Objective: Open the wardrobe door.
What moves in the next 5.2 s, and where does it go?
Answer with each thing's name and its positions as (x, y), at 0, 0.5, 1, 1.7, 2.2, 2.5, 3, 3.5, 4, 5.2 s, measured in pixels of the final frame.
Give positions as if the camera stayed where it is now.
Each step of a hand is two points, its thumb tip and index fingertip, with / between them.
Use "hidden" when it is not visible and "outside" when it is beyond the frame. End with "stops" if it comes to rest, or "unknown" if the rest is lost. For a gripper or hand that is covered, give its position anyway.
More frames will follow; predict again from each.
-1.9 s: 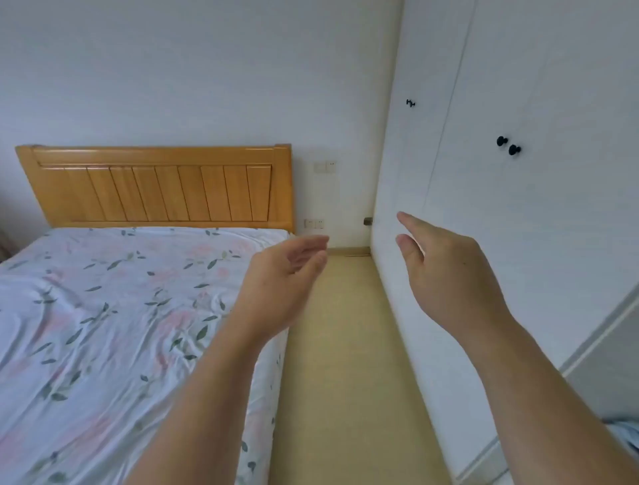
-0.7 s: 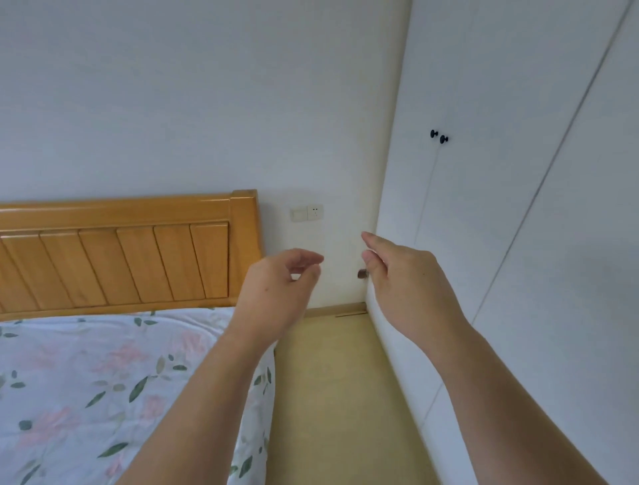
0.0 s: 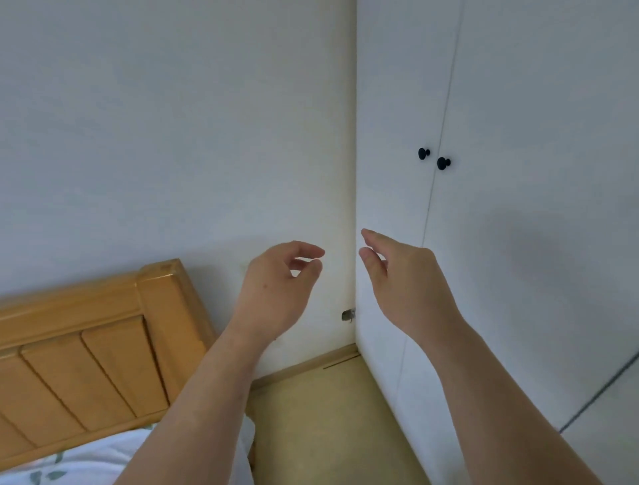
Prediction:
white wardrobe door with black knob: (397, 180) (397, 180) (407, 148) (387, 145) (352, 147) (325, 151) (302, 138) (294, 131) (290, 132) (299, 128)
white wardrobe door with black knob: (529, 220) (529, 220) (529, 220) (529, 220) (529, 220) (529, 220) (529, 220) (529, 220) (529, 220) (587, 187)
left hand: (316, 256)/(326, 251) (360, 192)/(368, 183) (420, 157)/(426, 146) (378, 168)/(381, 155) (321, 174)/(326, 158) (289, 181)/(299, 155) (254, 176)/(256, 155) (247, 177)/(242, 151) (255, 182)/(243, 151) (407, 166)/(418, 156)
right hand: (367, 246)/(363, 226) (388, 179)/(398, 167) (422, 163)/(432, 158) (384, 158)/(396, 147) (336, 158)/(326, 166) (299, 154)/(301, 161) (254, 151)/(258, 160) (244, 148)/(242, 154) (247, 142)/(251, 142) (435, 159)/(434, 171)

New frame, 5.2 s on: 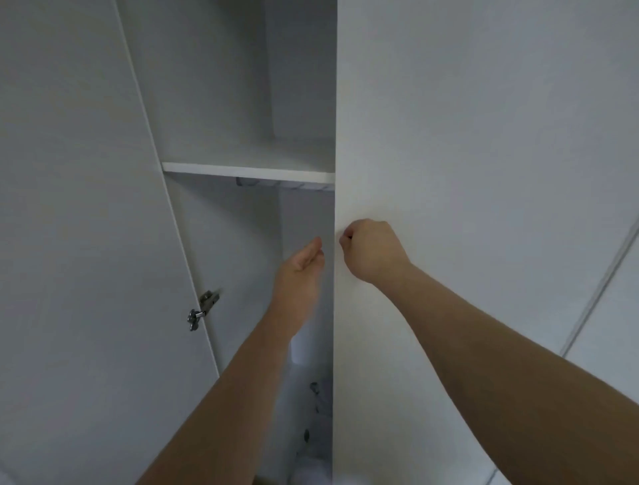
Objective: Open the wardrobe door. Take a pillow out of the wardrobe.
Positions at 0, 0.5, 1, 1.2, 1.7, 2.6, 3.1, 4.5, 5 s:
white wardrobe door with black knob: (464, 230) (408, 284) (535, 390) (584, 411) outside outside stops
floral pillow: (318, 440) (318, 440) (318, 440) (318, 440) (318, 440) (318, 440) (318, 440) (349, 427) (331, 422)
left hand: (320, 256)/(318, 240) (322, 277)/(335, 290) (428, 407)/(456, 454) (519, 473)/outside outside (378, 408)/(375, 427) (360, 425)/(356, 437) outside/(322, 481) (319, 454)/(304, 409)
right hand: (345, 240)/(348, 252) (342, 278)/(344, 288) (525, 471)/outside outside unknown

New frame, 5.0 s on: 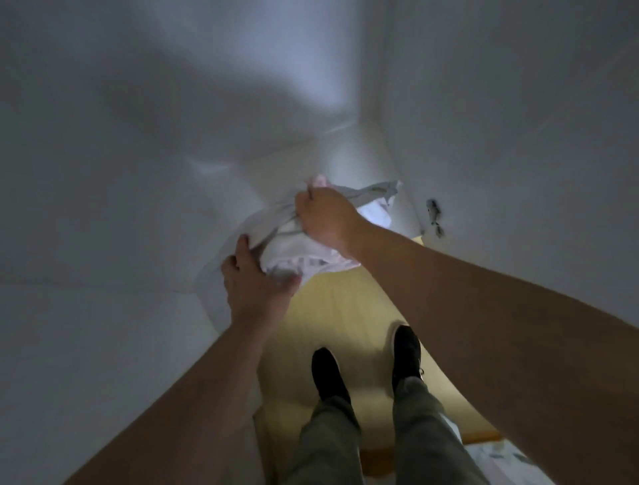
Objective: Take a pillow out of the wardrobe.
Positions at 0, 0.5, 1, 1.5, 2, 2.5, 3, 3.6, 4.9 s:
white wardrobe door with black knob: (85, 360) (85, 360) (85, 360) (85, 360) outside outside outside hidden hidden
floral pillow: (295, 245) (271, 441) hidden hidden hidden hidden hidden hidden hidden
left hand: (300, 278)/(243, 241) (265, 316)/(229, 277) (203, 480)/(124, 456) unknown
right hand: (312, 206)/(298, 222) (335, 237)/(334, 314) unknown

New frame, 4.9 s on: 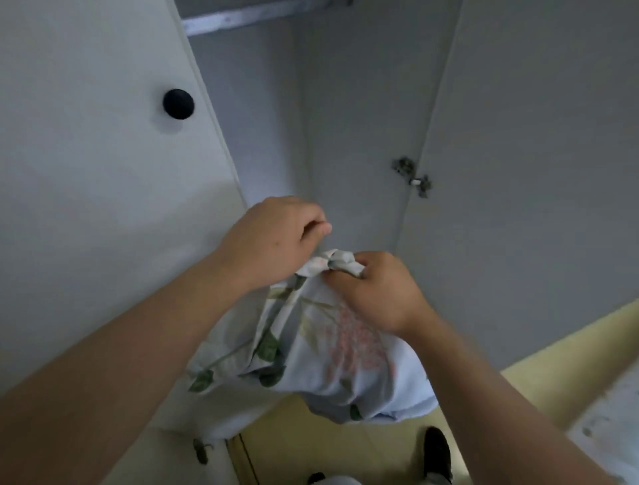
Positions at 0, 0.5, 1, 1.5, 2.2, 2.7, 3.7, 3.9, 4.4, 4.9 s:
white wardrobe door with black knob: (529, 180) (529, 180) (614, 97) (616, 114) (367, 126) (329, 104) (343, 111) stops
floral pillow: (319, 350) (494, 428) outside (603, 476) (423, 415) (373, 358) (473, 385) (553, 393) outside outside
left hand: (326, 223)/(314, 233) (600, 267)/outside outside outside (405, 272)/(411, 215) (336, 237)/(353, 191) (427, 337)/(440, 291) (506, 327)/(513, 303) (614, 325)/(627, 323) outside
right hand: (329, 265)/(353, 289) (567, 325)/(584, 361) outside outside (485, 317)/(494, 340) (427, 255)/(453, 301) (586, 309)/(564, 326) outside outside outside

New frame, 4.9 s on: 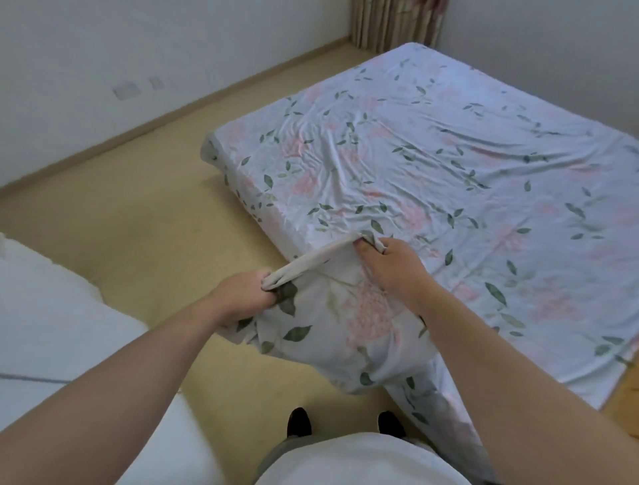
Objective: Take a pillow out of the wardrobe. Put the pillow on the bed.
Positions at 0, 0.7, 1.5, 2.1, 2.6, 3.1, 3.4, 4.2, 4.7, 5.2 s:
floral pillow: (334, 315) (472, 277) outside outside outside outside outside outside outside (606, 340)
left hand: (276, 298)/(272, 294) (426, 199)/(432, 204) outside outside outside outside outside (494, 308)/(490, 313) (470, 325)/(466, 334) (439, 347)/(437, 346)
right hand: (359, 237)/(375, 260) (561, 288)/(565, 294) outside outside outside outside outside (614, 431)/(608, 434) (593, 484)/(589, 475) outside

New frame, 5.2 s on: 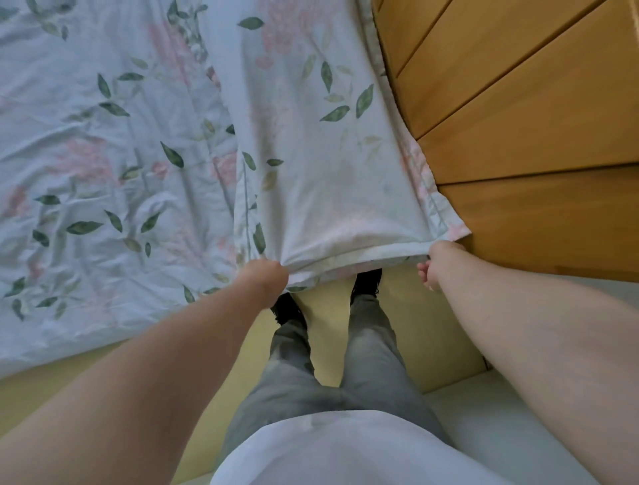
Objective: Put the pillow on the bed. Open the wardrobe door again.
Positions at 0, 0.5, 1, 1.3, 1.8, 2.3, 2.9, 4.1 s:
left hand: (266, 287)/(266, 284) (257, 219)/(245, 245) unknown
right hand: (433, 257)/(423, 258) (370, 146)/(364, 163) unknown

